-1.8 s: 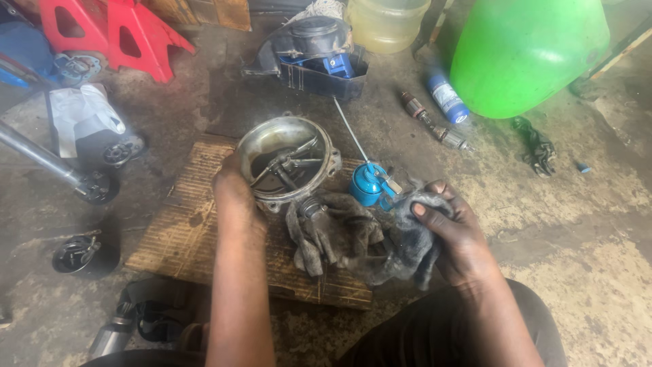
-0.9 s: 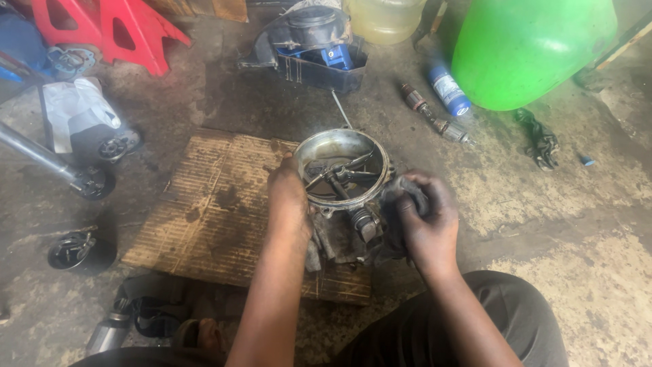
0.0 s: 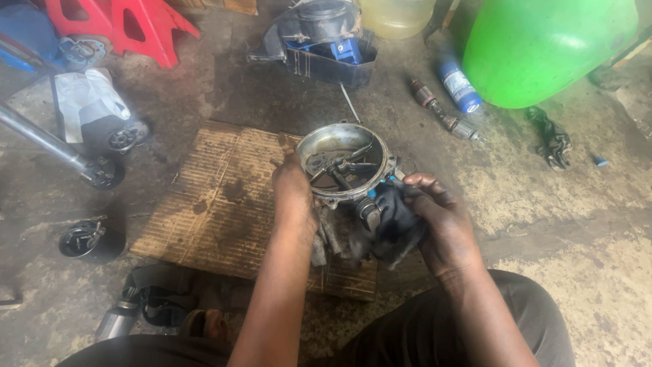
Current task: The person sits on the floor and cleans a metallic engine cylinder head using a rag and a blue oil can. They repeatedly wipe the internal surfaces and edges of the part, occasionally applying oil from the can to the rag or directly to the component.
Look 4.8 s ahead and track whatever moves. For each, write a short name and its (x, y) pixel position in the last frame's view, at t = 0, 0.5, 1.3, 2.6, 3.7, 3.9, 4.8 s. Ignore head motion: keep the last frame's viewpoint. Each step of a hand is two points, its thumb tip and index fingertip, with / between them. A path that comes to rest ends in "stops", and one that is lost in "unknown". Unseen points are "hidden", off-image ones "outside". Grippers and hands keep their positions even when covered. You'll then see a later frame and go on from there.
round metal engine cover: (342, 163) (349, 167) (354, 167) (364, 169) (361, 162) (362, 161) (357, 159)
left hand: (288, 152)/(317, 151) (295, 156)/(321, 155) (301, 153)/(318, 161) (313, 149)/(337, 159) (305, 153)/(329, 158) stops
right hand: (412, 199)/(411, 180) (404, 193)/(411, 187) (403, 191)/(408, 184) (411, 190)/(418, 172) (410, 186)/(417, 180) (415, 180)/(417, 178) (410, 181)/(414, 173)

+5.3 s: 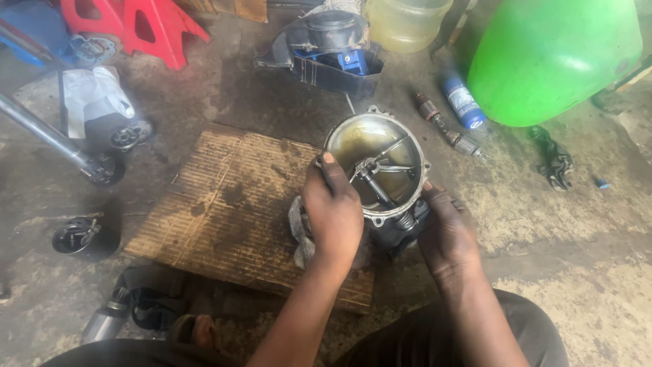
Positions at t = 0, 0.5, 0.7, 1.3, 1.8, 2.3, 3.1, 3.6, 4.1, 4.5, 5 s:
round metal engine cover: (374, 166) (374, 168) (365, 167) (370, 167) (369, 168) (396, 170) (383, 174) (334, 158) (282, 144) (277, 136) (303, 160)
dark greasy rag: (397, 232) (399, 237) (395, 233) (397, 237) (397, 236) (415, 233) (401, 242) (389, 265) (397, 271) (422, 243) (479, 300)
left hand: (330, 157)/(346, 168) (328, 158)/(348, 165) (315, 160)/(336, 166) (325, 158)/(343, 167) (321, 161)/(343, 172) (360, 165)/(369, 168) (332, 166)/(352, 173) (280, 148)/(305, 152) (222, 142)/(245, 135) (216, 133)/(242, 130) (240, 147)/(267, 152)
right hand: (427, 187)/(421, 182) (424, 188)/(427, 184) (415, 186)/(423, 178) (424, 184)/(431, 182) (421, 186)/(426, 178) (443, 188)/(430, 182) (453, 174)/(437, 189) (418, 213)/(419, 204) (381, 249)/(369, 225) (451, 216)/(437, 207) (467, 246)/(450, 233)

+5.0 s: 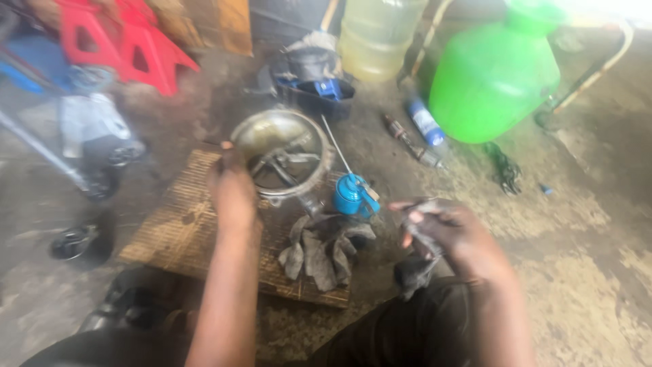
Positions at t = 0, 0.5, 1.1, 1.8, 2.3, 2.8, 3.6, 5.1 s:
round metal engine cover: (279, 154) (302, 177) (292, 191) (292, 193) (295, 190) (295, 182) (296, 193) (302, 192)
dark greasy rag: (419, 257) (365, 287) (345, 255) (337, 258) (335, 257) (336, 258) (333, 259) (334, 265)
left hand: (225, 142)/(249, 148) (236, 170)/(251, 177) (242, 194)/(257, 187) (241, 195)/(263, 190) (242, 195)/(264, 192) (245, 180)/(267, 197) (248, 195)/(273, 206) (264, 195)/(282, 210)
right hand: (415, 219)/(404, 211) (363, 215)/(355, 220) (349, 201)/(351, 199) (343, 200)/(345, 195) (345, 196)/(349, 194) (347, 194)/(348, 189) (345, 198)/(344, 193) (354, 201)/(350, 197)

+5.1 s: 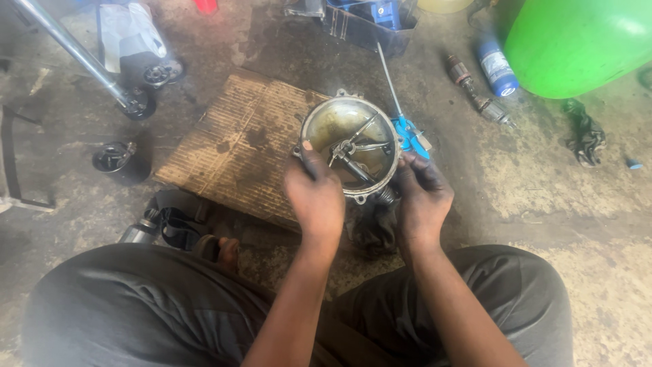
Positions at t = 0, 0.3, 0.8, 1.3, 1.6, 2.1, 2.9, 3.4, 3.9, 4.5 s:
round metal engine cover: (349, 146) (352, 147) (349, 147) (355, 142) (352, 145) (349, 145) (393, 119) (441, 112) (390, 136) (358, 151)
dark greasy rag: (375, 226) (379, 226) (378, 223) (377, 222) (378, 224) (375, 223) (382, 229) (392, 224) (399, 224) (379, 218)
left hand: (309, 144)/(325, 163) (314, 144)/(327, 162) (310, 145)/(324, 164) (319, 144)/(327, 156) (314, 146)/(331, 162) (307, 148)/(324, 160) (377, 99)/(358, 121) (429, 89)/(408, 98) (347, 126)/(355, 144) (320, 143)/(332, 161)
right hand: (403, 162)/(399, 158) (407, 162)/(409, 159) (400, 163)/(396, 156) (407, 163)/(410, 154) (407, 160)/(406, 156) (406, 157)/(407, 153) (389, 180)/(385, 170) (412, 177)/(412, 162) (439, 160)/(441, 159) (408, 162)/(408, 160)

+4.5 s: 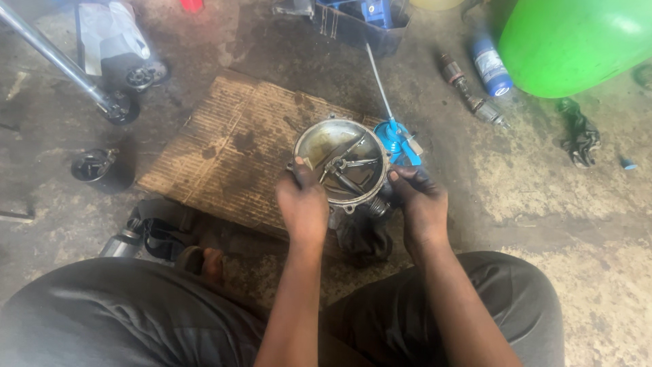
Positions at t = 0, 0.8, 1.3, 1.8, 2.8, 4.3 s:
left hand: (300, 157)/(314, 175) (291, 163)/(312, 173) (297, 160)/(310, 171) (295, 158)/(313, 169) (294, 163)/(314, 174) (290, 157)/(295, 152)
right hand: (393, 175)/(393, 172) (410, 166)/(404, 159) (391, 177)/(399, 136) (392, 182)/(385, 162) (389, 172)/(390, 168) (396, 175)/(398, 173)

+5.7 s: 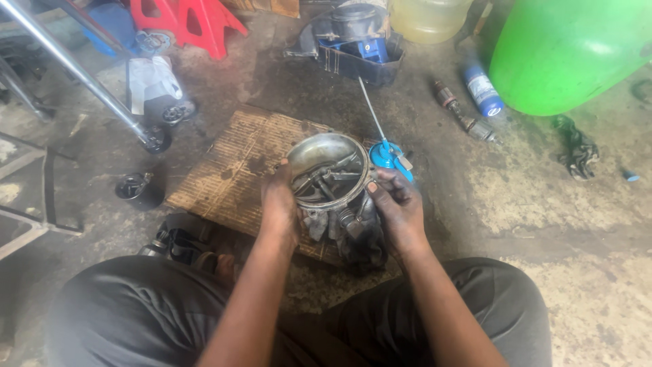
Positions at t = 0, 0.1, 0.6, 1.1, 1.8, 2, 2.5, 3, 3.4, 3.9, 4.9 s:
round metal engine cover: (328, 172) (330, 172) (320, 174) (313, 178) (330, 180) (326, 177) (323, 189) (320, 177) (314, 177) (320, 175) (308, 158)
long thin metal bolt: hidden hidden hidden hidden (135, 177) (124, 172) (211, 111) (388, 182) (368, 187) (377, 188) (369, 191)
left hand: (284, 157)/(306, 158) (285, 162)/(310, 165) (272, 164)/(286, 169) (281, 171)/(300, 176) (285, 180)/(304, 184) (288, 182)/(308, 186) (299, 177)/(320, 183) (282, 172)/(297, 172) (276, 174)/(293, 170) (282, 168)/(295, 172) (257, 144)/(287, 143)
right hand: (373, 185)/(374, 174) (373, 186)/(375, 175) (362, 189)/(368, 163) (349, 146)/(360, 125) (144, 175)/(144, 176) (129, 167)/(131, 170) (229, 114)/(227, 113) (404, 187)/(399, 189) (386, 193)/(383, 190) (392, 193)/(390, 190) (385, 199)/(374, 201)

